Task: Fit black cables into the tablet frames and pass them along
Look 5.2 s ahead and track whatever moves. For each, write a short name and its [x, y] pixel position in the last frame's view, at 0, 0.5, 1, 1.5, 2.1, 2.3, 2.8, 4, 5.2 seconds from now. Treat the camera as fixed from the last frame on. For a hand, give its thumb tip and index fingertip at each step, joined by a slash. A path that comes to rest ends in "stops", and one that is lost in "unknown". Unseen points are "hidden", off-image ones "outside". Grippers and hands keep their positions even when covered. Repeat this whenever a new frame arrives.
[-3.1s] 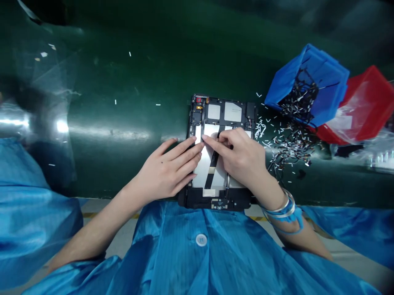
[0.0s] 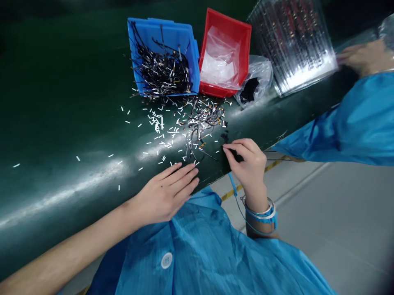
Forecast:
left hand: [192, 195]/[200, 180] [206, 183]/[206, 160] [205, 180]/[206, 160] [204, 180]/[206, 160] [199, 177]/[204, 161] [199, 177]/[204, 161] [199, 176]/[204, 161] [196, 133]/[199, 137] [207, 138]/[207, 141]
right hand: [226, 146]/[223, 148] [211, 146]/[208, 148] [208, 148]/[200, 151] [210, 147]/[199, 152] [204, 146]/[200, 150] [206, 147]/[198, 151] [214, 147]/[204, 145] [237, 146]/[232, 146] [220, 145]/[219, 148]

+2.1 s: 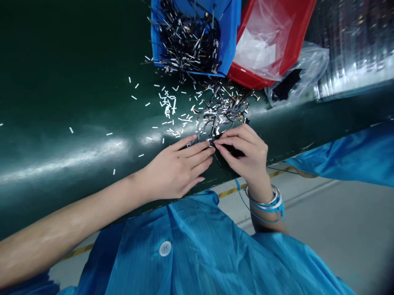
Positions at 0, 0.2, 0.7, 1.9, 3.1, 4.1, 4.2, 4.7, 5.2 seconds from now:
thin black cable: hidden hidden hidden [221, 158] [224, 156] [253, 117] [263, 98] hidden [262, 43]
left hand: [206, 177]/[214, 160] [206, 177]/[214, 159] [205, 176]/[214, 160] [212, 125]/[214, 131] [226, 133]/[223, 137] [253, 99]/[243, 103] [265, 77]/[255, 77] [283, 49]/[277, 46] [254, 62]/[273, 70]
right hand: [218, 143]/[212, 146] [220, 144]/[210, 147] [229, 146]/[219, 142] [257, 150]/[251, 149] [237, 145]/[235, 148] [254, 130]/[251, 132] [266, 117]/[261, 120] unknown

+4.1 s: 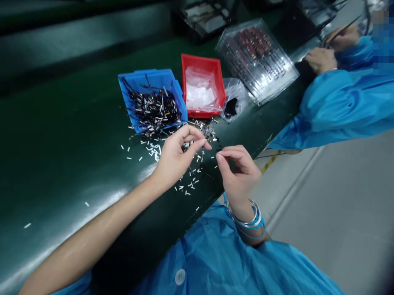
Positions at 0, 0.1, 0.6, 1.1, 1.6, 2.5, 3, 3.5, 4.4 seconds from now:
thin black cable: [212, 147] [210, 139] [197, 129] [191, 132] [183, 134] [131, 183] [115, 185] [115, 188] [179, 115]
left hand: [207, 139]/[203, 142] [205, 131]/[201, 129] [200, 133]/[198, 129] [192, 136]/[201, 141] [186, 137]/[191, 144] [123, 206]/[139, 197] [118, 194]/[143, 183] [131, 186]/[139, 190] [130, 186]/[140, 175]
right hand: [218, 154]/[216, 156] [217, 148]/[216, 151] [201, 131]/[198, 134] [193, 134]/[191, 138] [202, 144]/[179, 137] [132, 157]/[134, 168] [115, 187]/[112, 190] [119, 194]/[110, 200] [180, 105]/[172, 96]

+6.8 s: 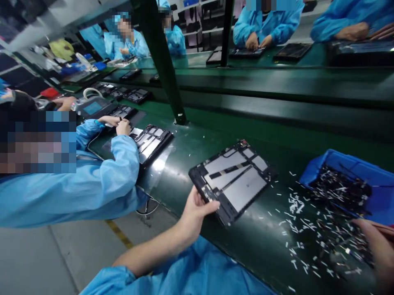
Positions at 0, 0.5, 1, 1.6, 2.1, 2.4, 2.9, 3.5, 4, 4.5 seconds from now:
black tablet frame with silver panels: [234, 180] [249, 203] stops
thin black cable: [284, 208] [238, 199] [232, 188] [233, 186] [234, 187] [234, 186] [235, 184] [236, 183] stops
left hand: [223, 202]/[214, 183] [223, 264]/[235, 270] [209, 194]/[223, 189] [210, 193]/[224, 191] [223, 206]/[230, 192] stops

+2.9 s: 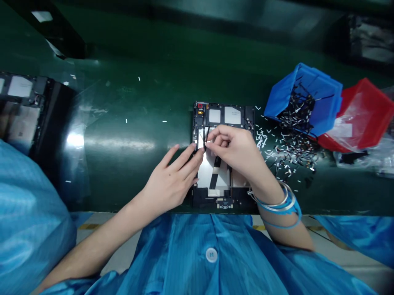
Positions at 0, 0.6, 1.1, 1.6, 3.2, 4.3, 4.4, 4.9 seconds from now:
black tablet frame with silver panels: [223, 157] [223, 157] [223, 157] [223, 157] hidden outside stops
thin black cable: hidden hidden hidden hidden [279, 186] [289, 176] [296, 175] [293, 167]
right hand: [207, 143]/[207, 143] [208, 140]/[209, 142] [215, 142]/[207, 136] [219, 137]/[201, 129] [286, 189]/[280, 196] [308, 180]/[292, 179] [312, 179]/[297, 178] [306, 171]/[295, 170]

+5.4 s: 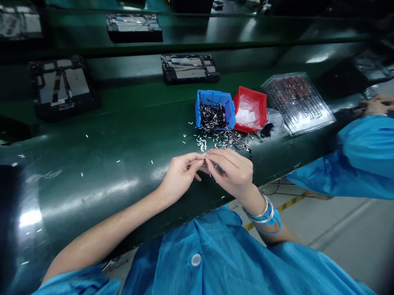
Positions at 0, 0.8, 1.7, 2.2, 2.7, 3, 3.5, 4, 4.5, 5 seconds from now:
black tablet frame with silver panels: [190, 67] [190, 67] [176, 71] [153, 180] [184, 172] stops
thin black cable: [205, 157] [203, 147] [233, 121] [224, 139] [159, 174] [160, 174] [160, 171] [161, 170] [160, 168] [159, 166]
left hand: [206, 161]/[210, 163] [200, 151]/[204, 153] [154, 77]/[153, 75] [158, 217]/[147, 216] [146, 227]/[155, 219] [154, 203]/[156, 186] [158, 201]/[156, 184] [165, 200]/[162, 179] [164, 202]/[164, 179] [167, 202]/[168, 181]
right hand: [210, 159]/[204, 161] [209, 142]/[202, 144] [233, 128]/[232, 116] [221, 136]/[224, 135] [158, 175]/[158, 165] [160, 173]/[156, 166] [158, 168]/[161, 168] [161, 167]/[162, 168] [162, 167]/[164, 167] [168, 165]/[163, 162]

